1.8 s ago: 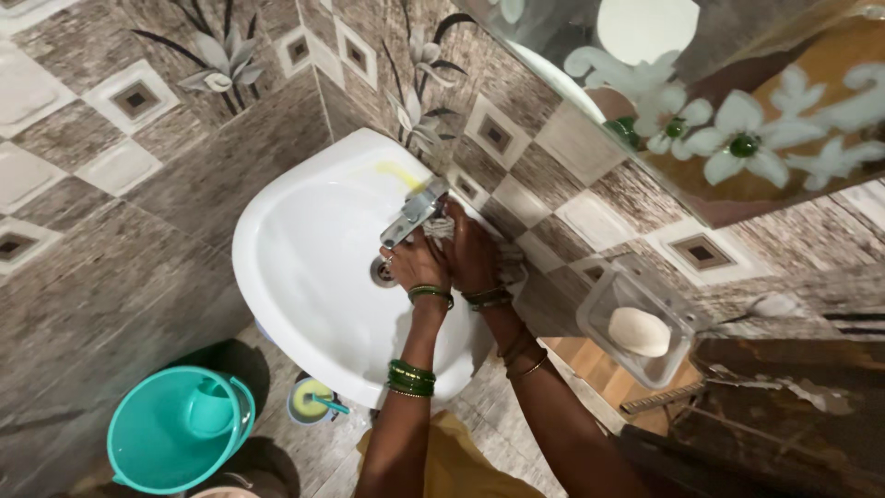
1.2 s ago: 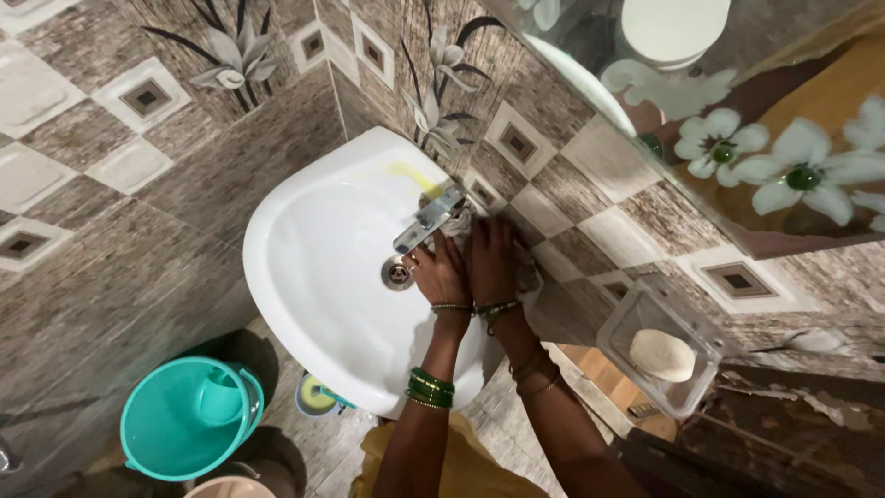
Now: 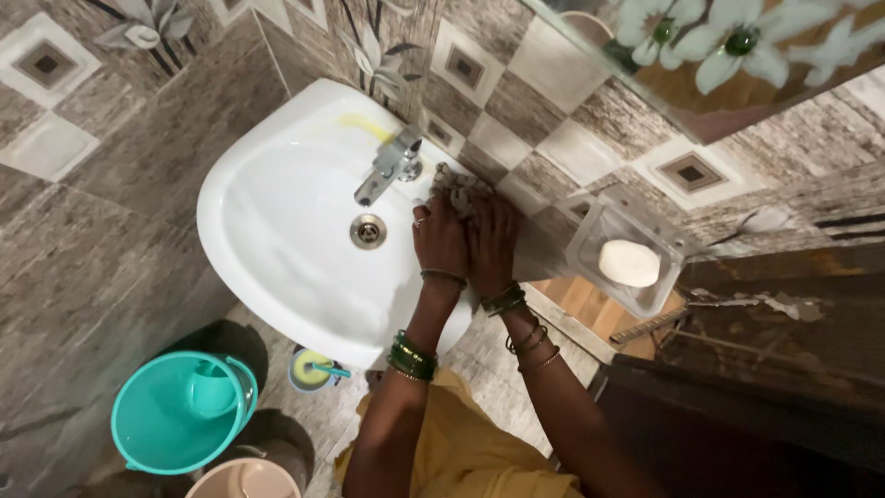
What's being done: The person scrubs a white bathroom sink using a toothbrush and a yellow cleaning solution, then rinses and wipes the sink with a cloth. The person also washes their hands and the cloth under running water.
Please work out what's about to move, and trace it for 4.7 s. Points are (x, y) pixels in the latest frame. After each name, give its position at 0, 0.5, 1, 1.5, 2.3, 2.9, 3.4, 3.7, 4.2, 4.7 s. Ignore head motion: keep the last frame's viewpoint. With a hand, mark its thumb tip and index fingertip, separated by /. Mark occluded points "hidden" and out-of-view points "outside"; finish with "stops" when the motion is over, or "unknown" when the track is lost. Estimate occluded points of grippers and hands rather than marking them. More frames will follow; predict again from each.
grey striped cloth: (460, 191) (414, 196) (407, 200) (393, 239) (392, 246) (364, 231) (363, 237) (351, 241) (329, 213) (381, 59)
chrome tap handle: (398, 152) (398, 152) (398, 152) (398, 152) (394, 172) stops
left hand: (461, 222)/(449, 202) (413, 215)/(391, 195) (400, 217)/(389, 193) (399, 248)/(387, 231) (352, 212)/(375, 204) (351, 223)/(356, 224) (352, 226)/(362, 211) (333, 235)/(354, 225) (318, 198)/(344, 191) (388, 57)/(409, 74)
right hand: (469, 226)/(476, 197) (434, 202)/(422, 166) (413, 210)/(419, 179) (398, 239)/(409, 228) (384, 197)/(390, 188) (386, 215)/(368, 204) (368, 217)/(357, 207) (340, 238)/(347, 227) (304, 235)/(301, 218) (383, 30)/(375, 58)

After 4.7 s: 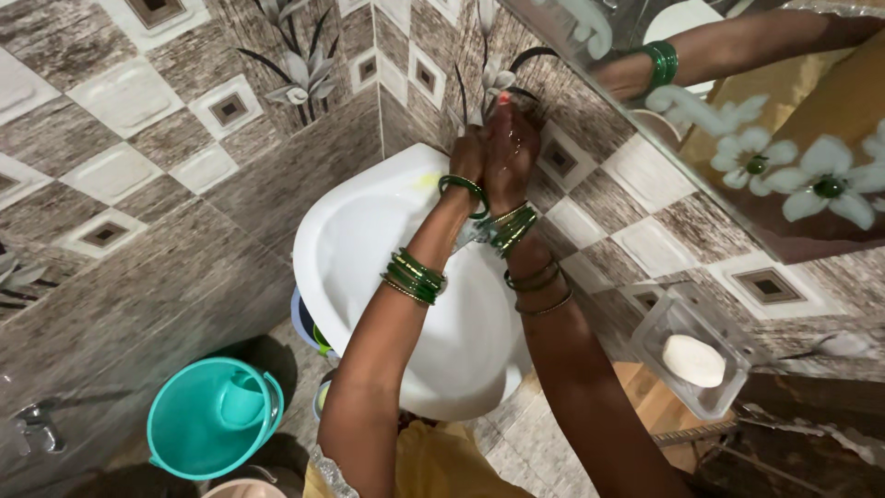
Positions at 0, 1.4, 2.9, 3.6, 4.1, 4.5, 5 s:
grey striped cloth: (487, 127) (430, 247) (420, 277) (425, 277) (440, 193) (513, 138) (515, 151)
left hand: (489, 125)/(502, 140) (405, 228)/(411, 221) (403, 257)/(416, 247) (413, 257)/(432, 254) (424, 185)/(457, 182) (522, 142)/(513, 125) (508, 147)/(508, 139)
right hand: (503, 109)/(489, 128) (449, 268)/(461, 237) (418, 260)/(417, 246) (418, 278)/(420, 260) (437, 212)/(437, 191) (541, 111)/(520, 118) (547, 115)/(520, 127)

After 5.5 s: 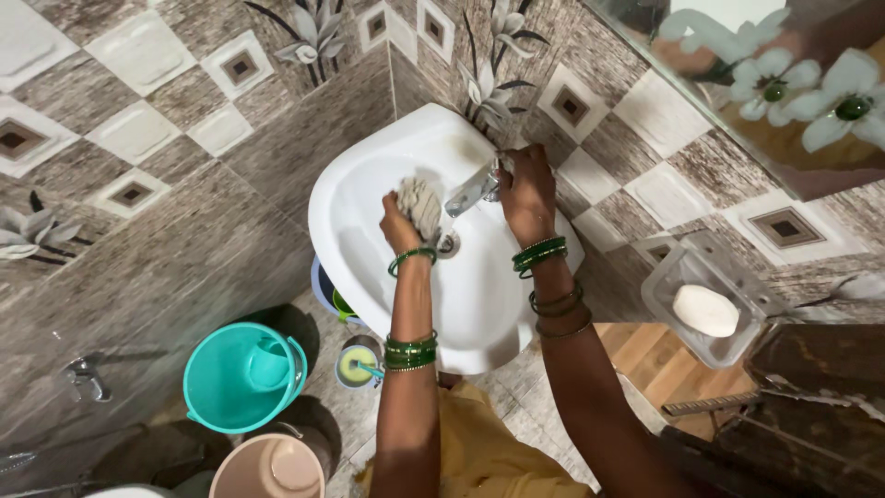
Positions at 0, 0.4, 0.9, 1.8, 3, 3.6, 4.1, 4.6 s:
grey striped cloth: (420, 206) (440, 241) (451, 246) (445, 245) (532, 223) (491, 257) (495, 256) (507, 275)
chrome tap handle: (503, 166) (498, 174) (490, 184) (498, 173) stops
left hand: (391, 190)/(413, 186) (417, 223)/(429, 227) (429, 228)/(438, 228) (430, 228)/(452, 230) (523, 198)/(508, 209) (455, 243)/(458, 234) (457, 265)/(454, 253) (494, 267)/(479, 259)
right hand: (500, 166)/(502, 150) (500, 182)/(498, 161) (469, 196)/(479, 184) (459, 216)/(448, 232) (551, 188)/(534, 189) (535, 240)/(532, 235) (578, 219)/(578, 218) (520, 256)/(540, 225)

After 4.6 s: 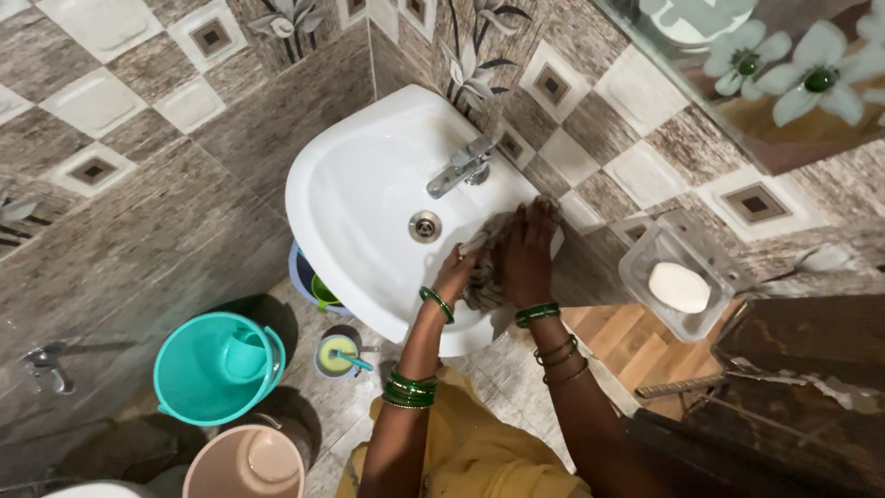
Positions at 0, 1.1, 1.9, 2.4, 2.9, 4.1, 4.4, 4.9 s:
grey striped cloth: (487, 257) (469, 214) (495, 207) (521, 242) (480, 228) (497, 261) (502, 224) (510, 260)
left hand: (474, 250)/(459, 243) (464, 228)/(448, 229) (500, 233)/(481, 200) (519, 260)/(504, 240) (483, 241)/(465, 230) (495, 301)/(482, 256) (512, 269)/(495, 215) (518, 299)/(512, 256)
right hand: (500, 237)/(519, 205) (480, 213)/(493, 170) (506, 217)/(509, 180) (513, 266)/(552, 238) (494, 230)/(507, 193) (495, 271)/(515, 230) (504, 240)/(509, 196) (518, 264)/(529, 228)

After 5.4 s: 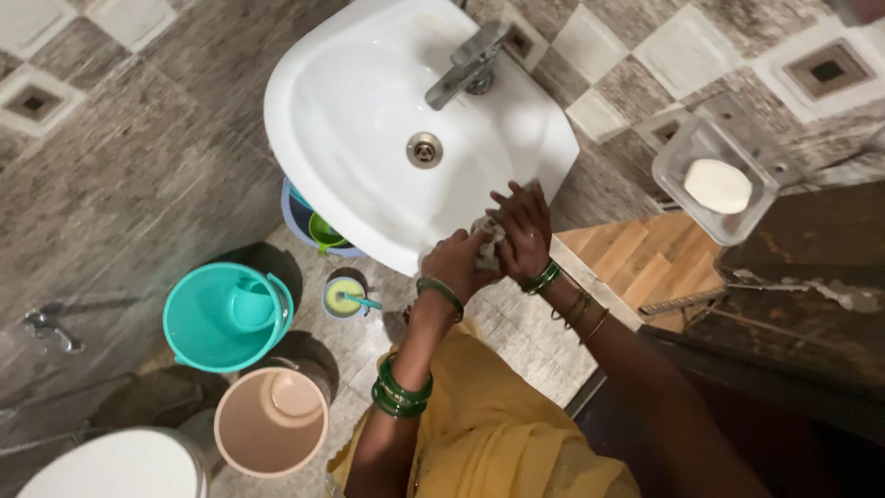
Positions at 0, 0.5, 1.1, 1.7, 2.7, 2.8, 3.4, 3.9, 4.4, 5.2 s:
grey striped cloth: (488, 242) (401, 257) (377, 236) (292, 135) (357, 3) outside outside (377, 21) (377, 10) (432, 29)
left hand: (500, 273)/(488, 237) (392, 269)/(402, 240) (350, 263)/(318, 262) (307, 156)/(264, 150) (368, 12)/(367, 10) (378, 12)/(379, 3) (398, 26)/(390, 5) (387, 48)/(381, 1) (384, 62)/(379, 9) (429, 43)/outside
right hand: (498, 232)/(490, 206) (410, 261)/(411, 229) (378, 276)/(337, 250) (281, 182)/(261, 150) (377, 25)/(387, 2) (393, 34)/(394, 7) (417, 76)/(421, 52) (413, 71)/(412, 51) (397, 59)/(396, 18) (438, 58)/(439, 39)

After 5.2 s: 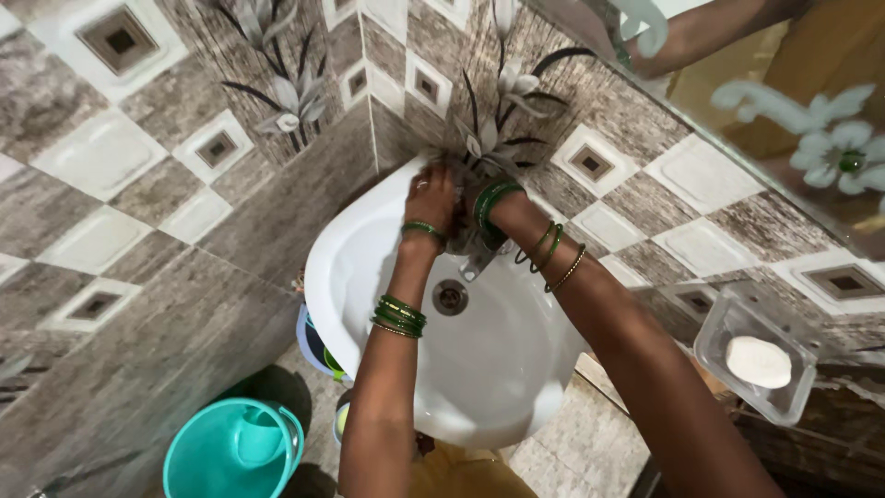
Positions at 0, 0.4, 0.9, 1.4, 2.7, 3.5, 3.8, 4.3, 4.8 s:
grey striped cloth: (460, 194) (430, 203) (367, 216) (327, 302) (387, 349) (363, 265) (356, 315) (418, 402) (435, 430)
left hand: (457, 204)/(454, 170) (438, 198)/(423, 166) (357, 230)/(352, 220) (348, 321)/(314, 304) (366, 335)/(368, 331) (349, 284)/(354, 256) (366, 329)/(342, 306) (422, 417)/(394, 409) (446, 446)/(415, 436)
right hand: (468, 219)/(466, 201) (437, 224)/(435, 204) (373, 247)/(370, 214) (362, 321)/(353, 283) (416, 349)/(394, 309) (379, 287)/(383, 258) (382, 343)/(384, 304) (442, 414)/(437, 376) (467, 440)/(462, 402)

